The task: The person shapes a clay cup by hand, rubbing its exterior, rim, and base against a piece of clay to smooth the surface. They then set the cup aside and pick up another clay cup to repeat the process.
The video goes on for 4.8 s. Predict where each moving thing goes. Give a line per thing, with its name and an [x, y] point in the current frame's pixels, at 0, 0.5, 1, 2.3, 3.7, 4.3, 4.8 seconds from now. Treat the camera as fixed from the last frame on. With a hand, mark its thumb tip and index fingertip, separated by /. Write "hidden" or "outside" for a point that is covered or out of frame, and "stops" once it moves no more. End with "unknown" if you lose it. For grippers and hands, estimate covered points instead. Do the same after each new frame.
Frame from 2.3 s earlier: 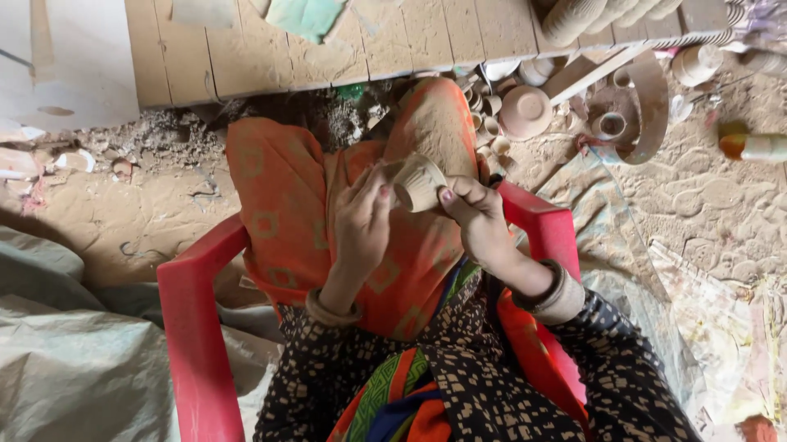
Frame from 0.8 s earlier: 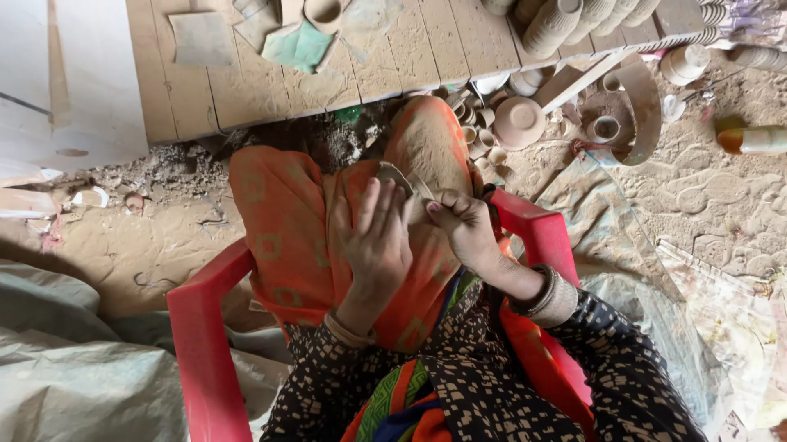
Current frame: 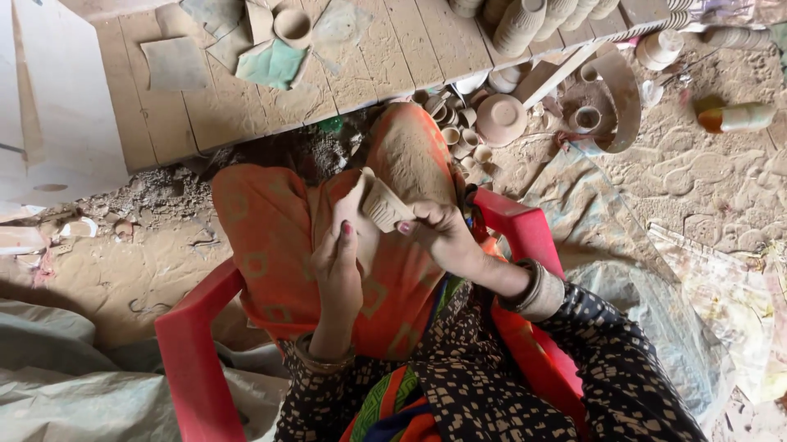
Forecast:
worn beige sanding sheet: [353, 211] [356, 205] [358, 239] [356, 201] [335, 221] [334, 223] [316, 202]
ribbed clay cup: [386, 205] [382, 228] [380, 225] [388, 220] [401, 193] [403, 189] [423, 199]
left hand: [347, 233]/[353, 231] [360, 229]/[361, 198] [334, 226]/[354, 197] [373, 237]/[362, 204] [301, 230]/[330, 207] [301, 238]/[334, 209] [282, 206]/[303, 181]
right hand: [403, 230]/[391, 223] [396, 254]/[380, 243] [396, 247]/[388, 234] [399, 243]/[387, 236] [430, 198]/[393, 198] [433, 178]/[390, 201] [450, 188]/[413, 176]

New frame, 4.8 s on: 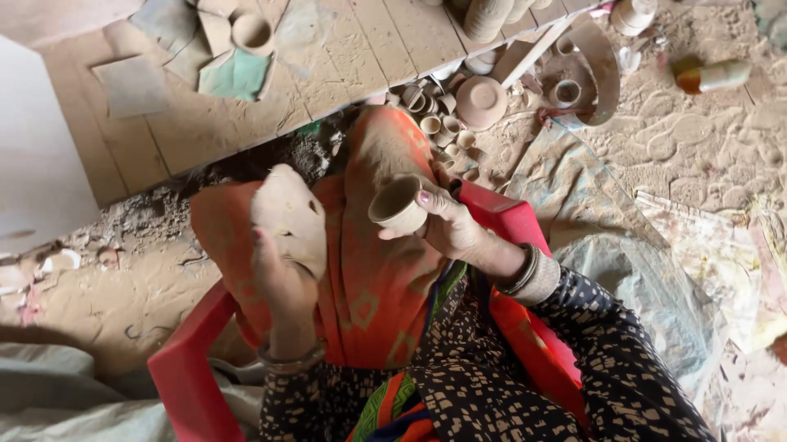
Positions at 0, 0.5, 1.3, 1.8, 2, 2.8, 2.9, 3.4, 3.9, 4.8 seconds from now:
worn beige sanding sheet: [290, 219] [273, 182] [289, 180] [293, 171] [289, 181] [277, 177] [273, 173] [279, 172] [279, 183] [273, 172]
ribbed clay cup: [398, 205] [469, 92] hidden hidden hidden hidden hidden hidden hidden hidden
ribbed clay cup: hidden outside outside outside outside outside outside outside [261, 13] [344, 67]
left hand: [254, 229]/[274, 197] [230, 174]/[256, 157] [240, 179]/[263, 172] [245, 189]/[260, 180] [246, 191]/[260, 182] [240, 170]/[258, 162] [240, 169]/[259, 160] [243, 172]/[262, 164] [242, 178]/[260, 169] [236, 161]/[260, 151]
right hand: [424, 193]/[386, 181] [469, 92]/[471, 79] outside outside outside outside outside outside outside [343, 19]/[307, 13]

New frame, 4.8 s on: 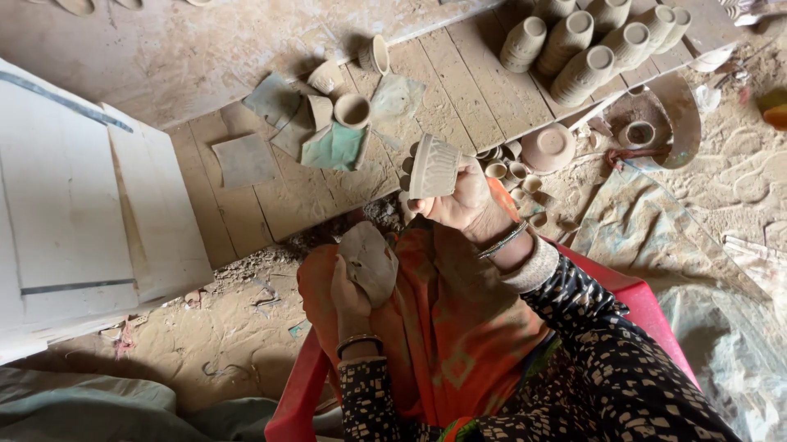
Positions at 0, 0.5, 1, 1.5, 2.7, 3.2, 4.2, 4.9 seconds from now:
ribbed clay cup: [434, 168] [442, 175] [477, 205] [486, 212] hidden hidden hidden hidden
ribbed clay cup: [374, 55] [374, 55] [374, 55] [374, 55] [374, 55] [374, 55] [403, 144] [445, 219]
left hand: [337, 256]/[355, 242] [330, 255]/[351, 239] [332, 253]/[353, 240] [331, 254]/[352, 240] [331, 258]/[350, 243] [323, 262]/[339, 254] [332, 260]/[346, 247] [330, 258]/[352, 243]
right hand: [450, 155]/[419, 155] [471, 148]/[438, 154] [512, 167]/[463, 176] [508, 163]/[470, 179] [522, 149]/[510, 154] [363, 98]/[367, 84] [448, 156]/[438, 153] [442, 181]/[410, 212]

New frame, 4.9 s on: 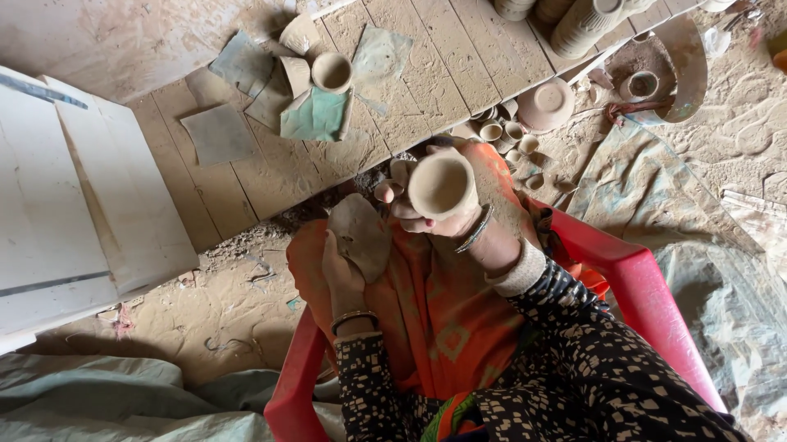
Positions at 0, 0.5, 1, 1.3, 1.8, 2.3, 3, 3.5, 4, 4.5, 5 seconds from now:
worn beige sanding sheet: [360, 236] [357, 235] [358, 235] [357, 235] [355, 237] [355, 237] [348, 243] [389, 253] [442, 253] [456, 259] [467, 265]
ribbed clay cup: [441, 185] [444, 191] [428, 192] [424, 199] [437, 195] [466, 179] [423, 191] hidden hidden hidden [470, 235]
left hand: [326, 231]/[347, 215] [324, 232]/[347, 215] [324, 231]/[345, 215] [324, 232]/[343, 217] [322, 233]/[342, 217] [322, 235]/[341, 220] [318, 247]/[337, 228] [432, 273]/[417, 238] [469, 284]/[470, 257] [498, 287]/[489, 249] [442, 226]/[446, 200]
right hand: [437, 144]/[405, 180] [426, 156]/[405, 197] [427, 157]/[401, 190] [431, 155]/[401, 175] [450, 152]/[412, 171] [468, 151]/[427, 186] [446, 164]/[413, 173] [386, 246]/[365, 233] [436, 247]/[438, 251] [461, 250]/[456, 261] [458, 236]/[459, 228]

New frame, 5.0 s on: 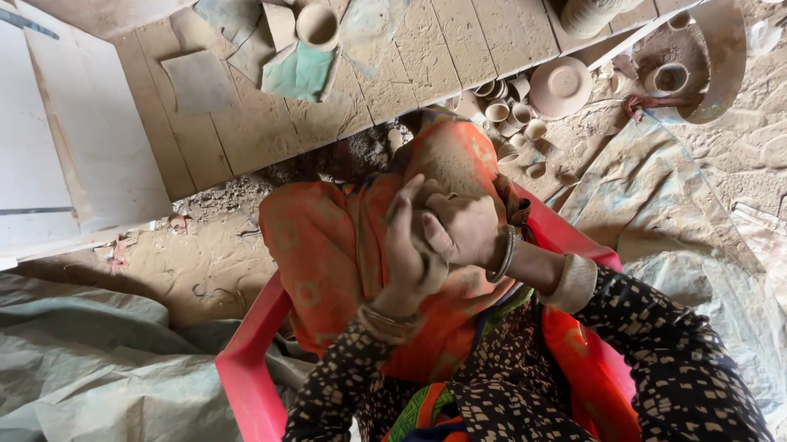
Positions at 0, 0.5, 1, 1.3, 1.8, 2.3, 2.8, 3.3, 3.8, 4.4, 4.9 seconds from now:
worn beige sanding sheet: [424, 252] [419, 241] [420, 247] [421, 250] [426, 246] [417, 258] [409, 258] [435, 267] [426, 252] [412, 256] [411, 255]
ribbed clay cup: [433, 221] [438, 234] [445, 248] [442, 241] [438, 227] [427, 234] [434, 236] [441, 238] [443, 230] hidden hidden
left hand: [402, 208]/[413, 181] [469, 280]/[482, 251] [406, 232]/[407, 195] [475, 277]/[481, 256] [423, 231]/[418, 186] [408, 196]/[420, 168] [471, 282]/[469, 253] [403, 223]/[418, 190] [425, 243]/[441, 206] [466, 282]/[461, 248] [429, 245]/[424, 209]
right hand: [423, 221]/[428, 212] [425, 225]/[421, 221] [427, 252]/[420, 241] [432, 246]/[429, 237] [430, 237]/[424, 220] [423, 229]/[429, 220] [426, 240]/[429, 228] [431, 243]/[423, 230] [434, 233]/[433, 219] [423, 233]/[425, 223] [413, 228]/[401, 207]

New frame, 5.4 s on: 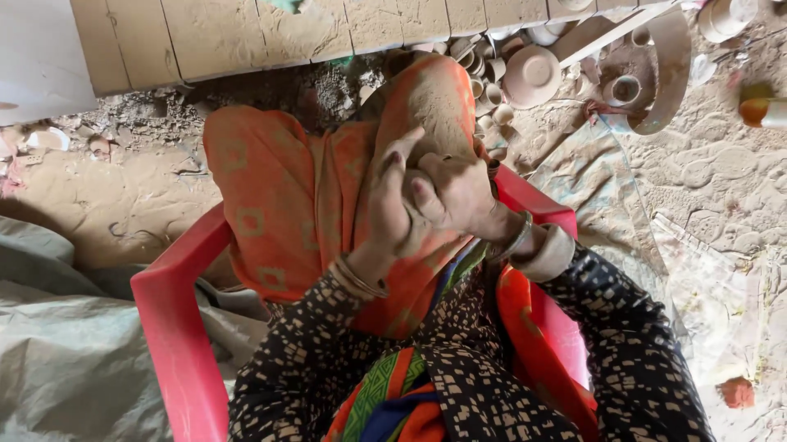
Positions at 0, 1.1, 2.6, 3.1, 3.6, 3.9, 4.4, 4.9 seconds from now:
worn beige sanding sheet: [412, 215] [350, 187] [428, 200] [361, 206] [424, 226] [408, 184] [352, 170] [437, 185]
ribbed clay cup: [419, 192] [474, 180] [462, 154] [445, 175] [456, 181] [425, 180] [423, 182] [452, 185]
left hand: [398, 166]/[414, 135] [319, 160]/[331, 143] [433, 197]/[446, 182] [428, 212]/[440, 183] [441, 212]/[448, 208] [427, 205]/[427, 207] [424, 204]/[420, 189] [443, 203]/[444, 205]
right hand: [414, 183]/[415, 177] [492, 138]/[436, 184] [442, 162]/[440, 135] [432, 193]/[440, 157] [455, 169]/[423, 165] [422, 154]/[406, 159] [434, 151]/[417, 158] [443, 174]/[425, 165]

